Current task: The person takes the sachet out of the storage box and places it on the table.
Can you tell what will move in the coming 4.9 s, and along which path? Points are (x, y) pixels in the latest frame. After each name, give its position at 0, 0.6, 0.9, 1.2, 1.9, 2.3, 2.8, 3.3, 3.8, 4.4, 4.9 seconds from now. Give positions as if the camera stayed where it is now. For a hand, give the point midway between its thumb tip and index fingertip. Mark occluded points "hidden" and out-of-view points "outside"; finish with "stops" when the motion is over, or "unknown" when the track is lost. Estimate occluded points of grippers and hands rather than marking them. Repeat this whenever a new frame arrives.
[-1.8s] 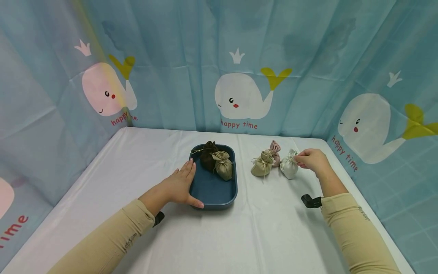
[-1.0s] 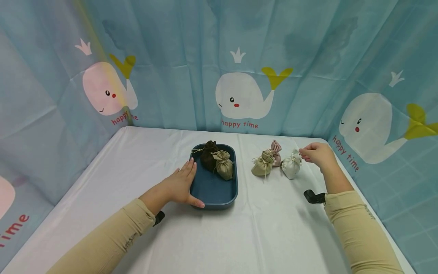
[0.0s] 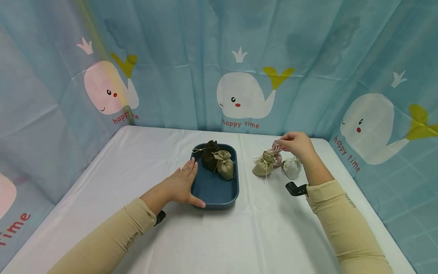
beige drawstring sachet: (224, 166) (224, 166) (224, 166) (224, 166) (225, 166) (224, 166) (225, 166) (226, 163) (232, 156) (247, 152) (259, 150)
right hand: (275, 142) (248, 144) (237, 146) (229, 150) (222, 156) (222, 157) (224, 157) (226, 152) (233, 144) (250, 139) (264, 138)

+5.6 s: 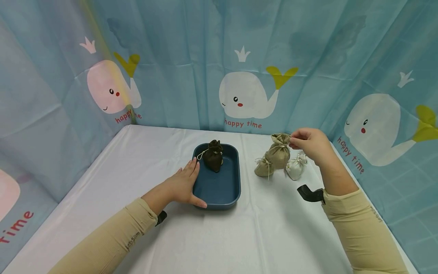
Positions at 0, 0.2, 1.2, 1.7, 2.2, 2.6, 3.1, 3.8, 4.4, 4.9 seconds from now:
beige drawstring sachet: (279, 153) (283, 154) (286, 167) (284, 172) stops
right hand: (287, 140) (291, 141) (294, 156) (291, 162) (290, 164) (290, 163) (290, 151) (269, 139) (246, 136) (229, 137)

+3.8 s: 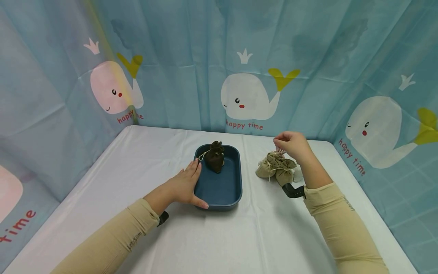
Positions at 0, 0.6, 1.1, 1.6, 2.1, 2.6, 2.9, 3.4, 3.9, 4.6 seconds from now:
dark brown drawstring sachet: (215, 158) (215, 158) (215, 158) (215, 158) (215, 158) (214, 158) (215, 159) (217, 159) (216, 156) (226, 151)
right hand: (271, 140) (248, 137) (231, 138) (220, 142) (217, 147) (216, 150) (218, 151) (219, 149) (220, 145) (232, 140)

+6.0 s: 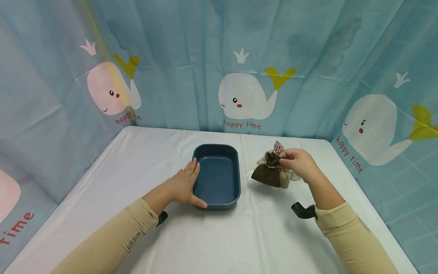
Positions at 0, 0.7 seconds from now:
dark brown drawstring sachet: (268, 172) (271, 182)
right hand: (276, 161) (278, 172)

